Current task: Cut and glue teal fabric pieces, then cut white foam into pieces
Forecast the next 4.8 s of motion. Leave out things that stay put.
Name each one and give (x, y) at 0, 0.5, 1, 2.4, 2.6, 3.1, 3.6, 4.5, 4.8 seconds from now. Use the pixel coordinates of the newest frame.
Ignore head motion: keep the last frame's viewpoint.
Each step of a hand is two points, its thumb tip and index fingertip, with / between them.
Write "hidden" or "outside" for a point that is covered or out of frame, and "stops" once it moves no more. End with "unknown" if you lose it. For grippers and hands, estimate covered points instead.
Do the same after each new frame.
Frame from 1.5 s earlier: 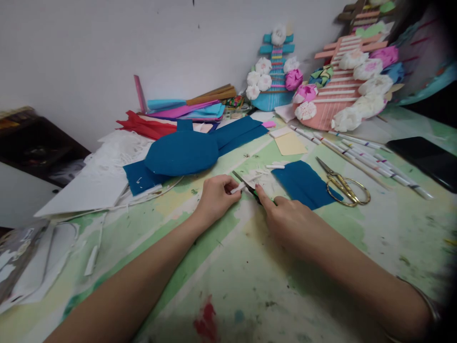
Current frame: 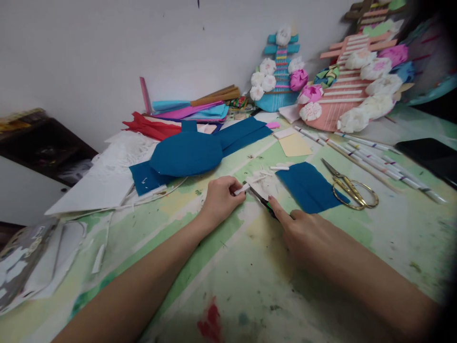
green utility knife: (273, 211) (282, 218) (291, 220) (320, 250) (320, 250) (320, 250) (320, 250) (313, 220) (308, 225)
small white foam piece: (241, 190) (242, 189) (238, 168) (288, 215) (282, 208) (284, 206) (277, 209) (273, 212) (277, 208)
small white foam piece: hidden hidden hidden hidden hidden (264, 201) (255, 204) (250, 197) (255, 202)
left hand: (241, 194)/(242, 193) (240, 194)/(242, 194) (239, 174)/(235, 171) (293, 216)/(281, 215) (289, 210)/(275, 205) (284, 211)/(261, 197) (288, 224)/(273, 204) (282, 207)/(280, 200) (281, 206)/(284, 205)
right hand: (299, 233)/(269, 199) (304, 236)/(276, 204) (306, 229)/(276, 201) (303, 195)/(308, 205) (306, 189)/(308, 203) (287, 211)/(281, 211) (288, 208)/(281, 189) (294, 220)/(288, 217) (287, 230)/(297, 232)

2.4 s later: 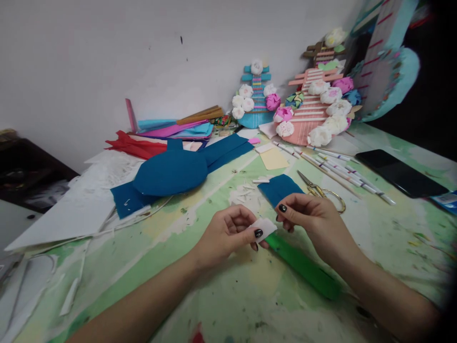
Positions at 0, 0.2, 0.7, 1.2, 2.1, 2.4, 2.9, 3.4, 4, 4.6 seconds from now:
green utility knife: (294, 259) (294, 259) (294, 259) (294, 259) (285, 230) (283, 236) (280, 235) (280, 237) (280, 235) (281, 233)
small white foam piece: (264, 228) (258, 222) (260, 220) (254, 223) (249, 227) (253, 222) stops
small white foam piece: hidden hidden (243, 217) (235, 220) (229, 214) (234, 218) (237, 220) (238, 221) (236, 220) (234, 218)
left hand: (266, 229)/(258, 228) (263, 224)/(253, 219) (259, 225)/(241, 212) (263, 237)/(252, 218) (256, 221)/(256, 214) (255, 221)/(260, 219) (260, 225)/(260, 223) (265, 232)/(255, 224) (260, 227)/(250, 222) (262, 228)/(250, 224)
right hand: (275, 208)/(281, 217) (278, 202)/(282, 214) (263, 224)/(258, 225) (266, 221)/(259, 203) (267, 233)/(265, 230) (262, 243)/(274, 243) (259, 245)/(271, 240) (257, 247)/(270, 241) (259, 244)/(274, 239) (261, 240)/(276, 239)

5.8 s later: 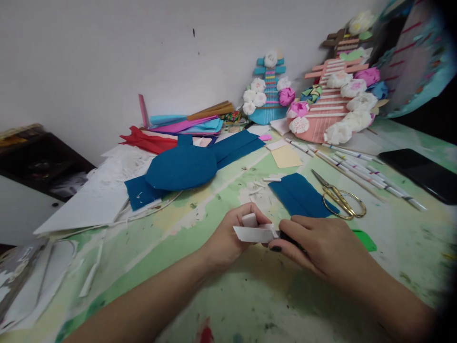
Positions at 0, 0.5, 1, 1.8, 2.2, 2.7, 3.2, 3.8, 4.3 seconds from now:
green utility knife: (293, 236) (298, 229) (295, 232) (295, 232) (291, 233) (290, 234) (307, 209) (303, 209) (302, 209)
small white foam piece: (268, 228) (261, 219) (268, 224) (265, 222) (269, 228) (270, 229) (257, 210) (254, 207) (255, 211)
small white foam piece: (249, 220) (242, 214) (247, 216) (244, 215) (248, 217) (250, 219) (235, 210) stops
left hand: (284, 239)/(267, 228) (271, 226)/(258, 218) (279, 232)/(265, 225) (274, 229)/(263, 223) (281, 235)/(268, 226) (279, 235)/(269, 228) (262, 209)/(253, 209) (260, 213)/(247, 201) (252, 209)/(250, 205)
right hand: (273, 244)/(288, 244) (281, 231)/(293, 234) (276, 237)/(290, 239) (276, 235)/(289, 238) (272, 238)/(285, 241) (271, 239)/(282, 241) (288, 208)/(298, 217) (292, 206)/(280, 185) (293, 213)/(290, 198)

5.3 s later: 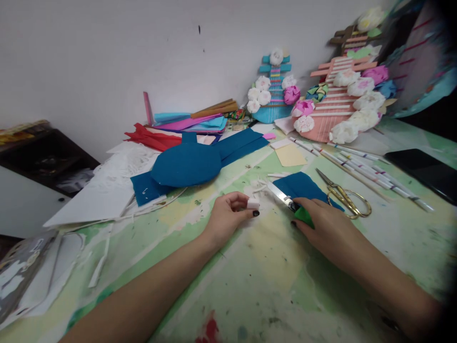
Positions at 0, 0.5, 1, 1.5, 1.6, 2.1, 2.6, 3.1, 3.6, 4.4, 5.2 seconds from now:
green utility knife: (301, 212) (300, 212) (306, 223) (296, 228) (298, 229) (310, 219) (305, 226) (301, 229) (307, 226) (320, 228) (318, 229)
small white foam piece: (253, 203) (252, 210) (269, 231) (278, 230) (276, 230) (260, 216) (260, 214) (259, 214) (258, 214) (280, 224) (276, 218)
left hand: (260, 211)/(252, 204) (255, 217)/(252, 215) (266, 233)/(264, 236) (275, 236)/(276, 239) (271, 230)/(272, 228) (261, 219)/(261, 220) (261, 216)/(259, 213) (260, 216)/(259, 215) (257, 217)/(261, 216) (280, 230)/(275, 228) (287, 229)/(277, 218)
right hand: (298, 218)/(293, 203) (299, 218)/(293, 201) (281, 224)/(283, 217) (287, 232)/(285, 235) (290, 233)/(280, 229) (295, 221)/(287, 213) (285, 231)/(276, 214) (275, 234)/(269, 210) (280, 229)/(274, 212) (283, 231)/(288, 224) (285, 225)/(290, 218)

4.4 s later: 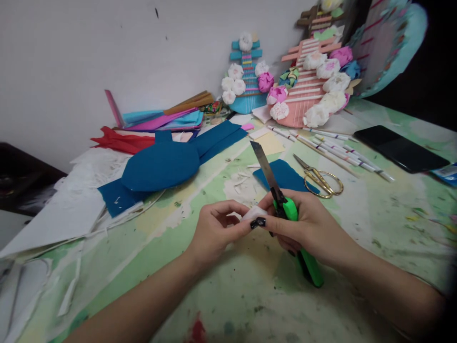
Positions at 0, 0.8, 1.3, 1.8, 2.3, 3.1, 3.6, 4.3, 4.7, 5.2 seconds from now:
green utility knife: (290, 213) (288, 215) (290, 215) (291, 220) (294, 228) (288, 223) (282, 236) (283, 232) (294, 219) (283, 233)
small white foam piece: (255, 214) (249, 209) (250, 205) (252, 205) (255, 205) (244, 209) (246, 213) (243, 214) (239, 220) (243, 216)
left hand: (256, 221)/(252, 219) (259, 219)/(251, 209) (251, 207)/(250, 204) (255, 205)/(255, 208) (257, 205)/(258, 205) (240, 198)/(242, 196) (242, 209)/(253, 213) (239, 208)/(248, 212) (240, 207)/(244, 209) (242, 214)/(251, 216)
right hand: (256, 221)/(262, 214) (255, 216)/(263, 207) (254, 211)/(266, 211) (257, 215)/(266, 216) (266, 216)/(272, 224) (260, 231)/(274, 230) (257, 245)/(280, 240) (256, 244)/(282, 235) (269, 227)/(285, 223) (258, 245)/(282, 239)

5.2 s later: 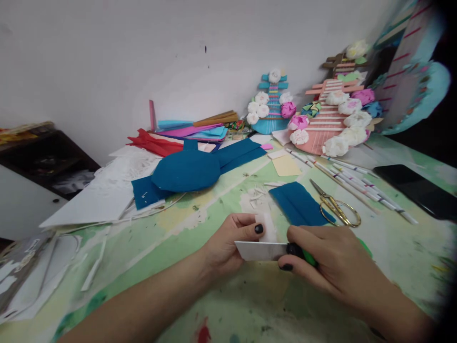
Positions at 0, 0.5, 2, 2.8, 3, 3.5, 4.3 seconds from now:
green utility knife: (301, 252) (302, 251) (308, 243) (308, 240) (302, 243) (309, 218) (311, 216)
small white foam piece: (266, 229) (264, 230) (268, 237) (269, 241) (276, 249) (266, 232) (262, 223)
left hand: (268, 227)/(271, 231) (266, 231)/(271, 235) (269, 233)/(274, 242) (272, 237)/(275, 235) (278, 252)/(276, 243) (268, 229)/(271, 229) (269, 225)/(263, 214)
right hand: (278, 259)/(299, 258) (278, 259)/(301, 258) (284, 250)/(305, 251) (285, 244)/(304, 247) (281, 249)/(300, 249) (293, 216)/(306, 227) (290, 212)/(304, 226)

